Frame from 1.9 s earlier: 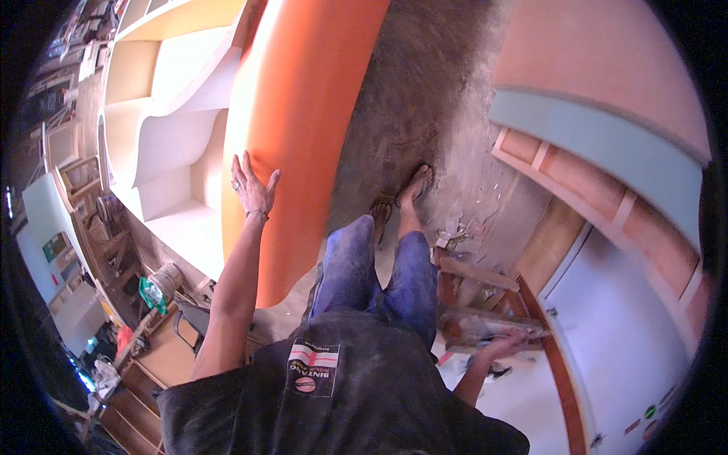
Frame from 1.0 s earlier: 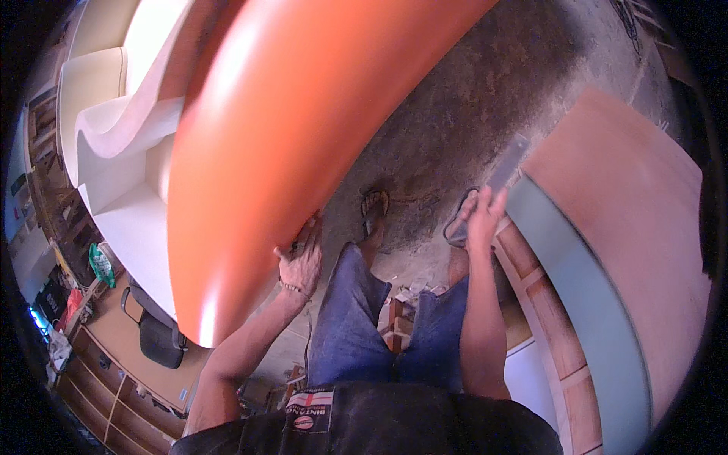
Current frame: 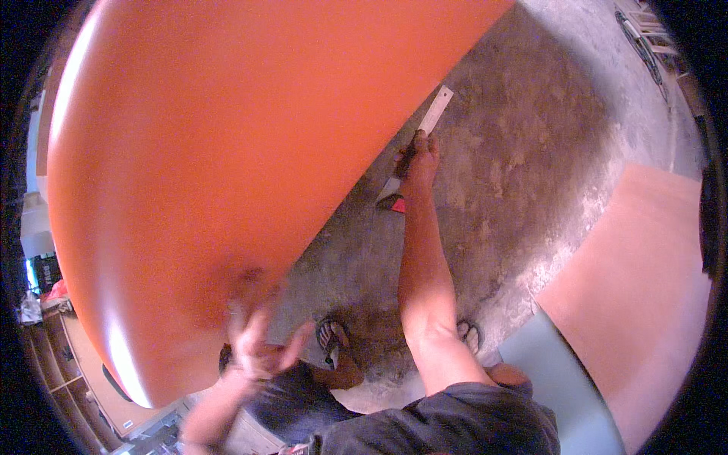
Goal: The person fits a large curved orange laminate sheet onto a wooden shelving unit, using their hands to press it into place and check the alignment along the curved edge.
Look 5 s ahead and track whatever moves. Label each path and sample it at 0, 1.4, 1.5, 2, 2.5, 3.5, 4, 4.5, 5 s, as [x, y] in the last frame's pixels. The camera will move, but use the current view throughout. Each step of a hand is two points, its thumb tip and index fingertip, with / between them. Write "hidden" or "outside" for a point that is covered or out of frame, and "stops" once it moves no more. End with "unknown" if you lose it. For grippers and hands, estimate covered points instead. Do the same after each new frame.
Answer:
large orange laminate sheet: [227, 154] [254, 96] [247, 101] [229, 144] [230, 162] [240, 178] [233, 207] [238, 208] [238, 212]
steel try square with red and black handle: [417, 142] [395, 147] [385, 157] [352, 201] [361, 200] [340, 226] [326, 245] [336, 239] [345, 225]
left hand: [297, 325]/[274, 287] [313, 223]/[315, 207] [309, 224]/[311, 208] [311, 220]/[315, 202] [272, 258]/[282, 239] [247, 307]/[254, 274] [237, 324]/[244, 290] [249, 316]/[260, 290] [250, 315]/[259, 288]
right hand: [420, 131]/[416, 133] [416, 104]/[407, 105] [403, 120]/[395, 118] [365, 168]/[354, 156] [336, 224]/[339, 198] [320, 246]/[317, 231] [311, 249]/[313, 246] [318, 249]/[320, 243] [324, 251]/[320, 233]

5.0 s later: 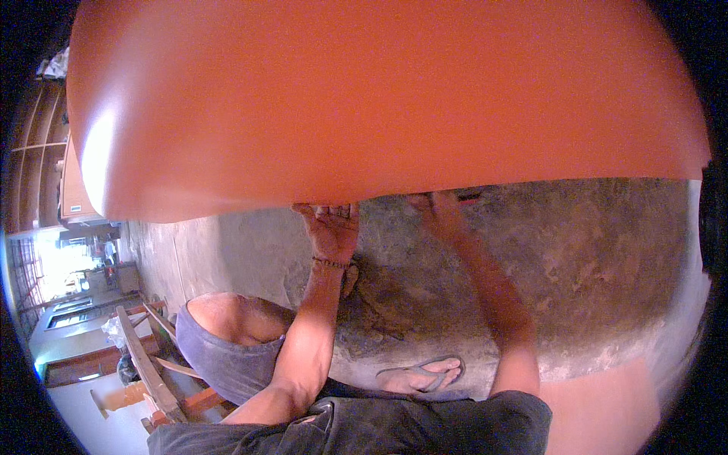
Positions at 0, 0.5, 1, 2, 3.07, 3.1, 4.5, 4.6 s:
large orange laminate sheet: [381, 97] [377, 88] [377, 69] [372, 93] [387, 92] [385, 95] [386, 91] [376, 100]
steel try square with red and black handle: [453, 198] [458, 194] [466, 190] [482, 205] [461, 209] [449, 214] [466, 208] [478, 198]
left hand: [289, 205]/[320, 183] [298, 200]/[327, 182] [306, 194]/[332, 178] [327, 193]/[353, 177] [318, 193]/[347, 178] [321, 191]/[350, 175] [326, 191]/[359, 174] [315, 197]/[349, 180]
right hand: [412, 203]/[423, 183] [426, 196]/[436, 172] [450, 199]/[460, 179] [503, 197]/[495, 200] [471, 194]/[471, 203] [468, 198]/[468, 207] [477, 188]/[478, 193] [482, 182]/[484, 188]

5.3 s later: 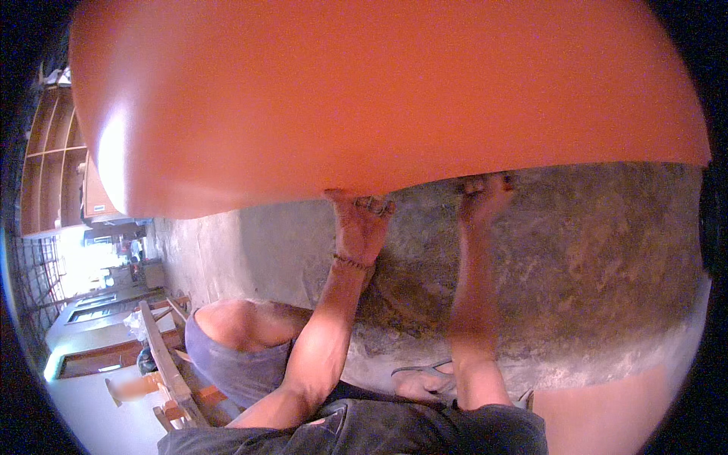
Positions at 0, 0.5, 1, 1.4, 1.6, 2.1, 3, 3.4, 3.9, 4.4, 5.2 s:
large orange laminate sheet: [381, 89] [339, 106] [323, 111] [316, 108] [323, 92] [353, 66] [356, 68] [371, 42] [357, 29] [266, 46] [312, 24]
steel try square with red and black handle: [483, 185] [436, 211] [455, 210] [486, 197] [485, 203] [470, 188] [501, 211] [525, 248] [466, 295] stops
left hand: [324, 184]/[359, 172] [304, 192]/[343, 168] [292, 197]/[318, 178] [295, 199]/[314, 181] [293, 202]/[312, 182] [288, 203]/[304, 186] [279, 207]/[298, 188] [300, 193]/[320, 175] [287, 212]/[300, 196] [301, 209]/[345, 177] [305, 210]/[343, 172]
right hand: [484, 164]/[484, 169] [450, 192]/[449, 208] [480, 190]/[477, 204] [513, 174]/[515, 184] [508, 173]/[511, 181] [499, 162]/[493, 172] [507, 191]/[513, 200] [567, 197]/[570, 198] [645, 188]/[651, 188] unknown

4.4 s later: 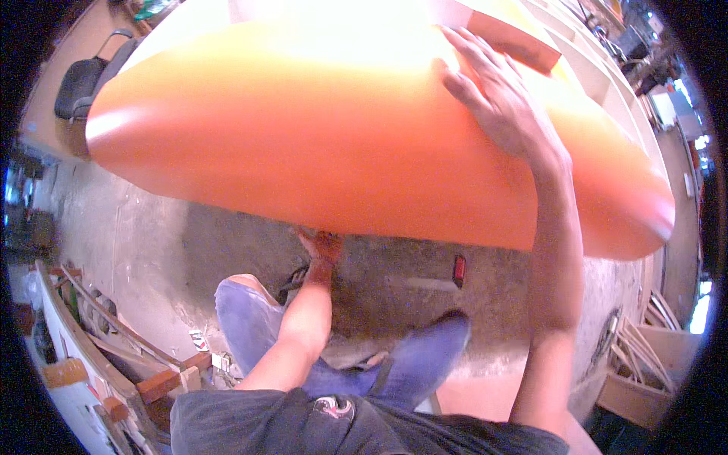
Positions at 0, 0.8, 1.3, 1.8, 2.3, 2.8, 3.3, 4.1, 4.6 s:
large orange laminate sheet: [375, 136] [405, 146] [416, 149] [387, 142] [365, 144] [374, 137] [434, 160] [434, 156] [418, 156]
left hand: [292, 226]/[325, 212] [296, 228]/[327, 209] [292, 224]/[324, 208] [297, 227]/[326, 207] [294, 226]/[325, 208] [292, 221]/[327, 202] [306, 230]/[339, 208] [290, 232]/[326, 215] [296, 225]/[328, 207]
right hand: [446, 76]/[459, 35] [423, 117]/[459, 70] [427, 138]/[459, 97] [423, 142]/[457, 97] [405, 182]/[417, 139] [387, 212]/[409, 186] [477, 112]/[522, 82] [450, 210]/[523, 197] [474, 128]/[549, 102]

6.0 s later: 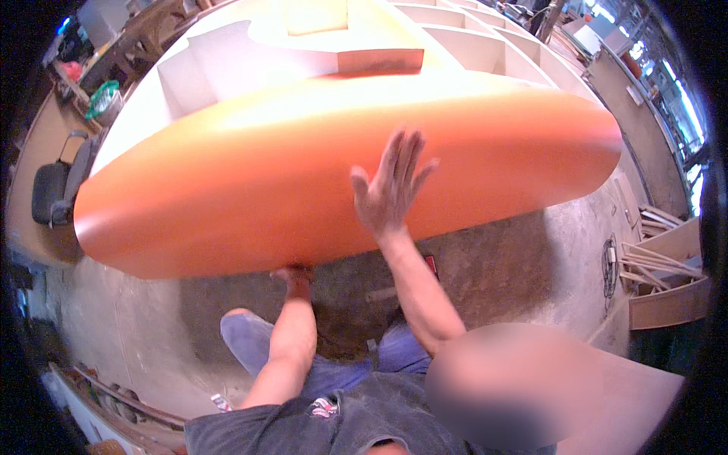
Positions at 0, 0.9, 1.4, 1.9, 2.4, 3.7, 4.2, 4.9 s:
large orange laminate sheet: [341, 171] [323, 159] [359, 137] [406, 157] [405, 162] [421, 138] [426, 151] [421, 150]
left hand: [268, 260]/[284, 235] [303, 258]/[305, 255] [386, 123]/[401, 97] [403, 164]/[434, 121] [399, 163]/[427, 118] [410, 139]/[430, 116] [409, 143]/[430, 120] [408, 138]/[427, 112]
right hand: [351, 172]/[407, 130] [345, 164]/[396, 120] [371, 170]/[427, 161] [386, 192]/[383, 224] [390, 228]/[369, 231] [430, 159]/[435, 192] [451, 203]/[433, 217] [444, 212]/[424, 215]

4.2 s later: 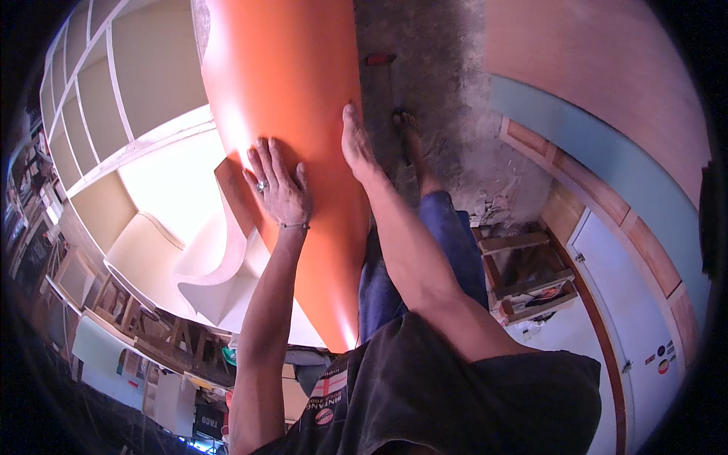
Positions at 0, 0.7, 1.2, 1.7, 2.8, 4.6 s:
large orange laminate sheet: [296, 131] [290, 129] [296, 132] [291, 127] [288, 126] [285, 92]
right hand: [350, 106]/[352, 103] [348, 95]/[342, 99] [333, 92]/[345, 83] [345, 73]/[343, 69] [340, 56]/[339, 57] [339, 11]/[340, 16]

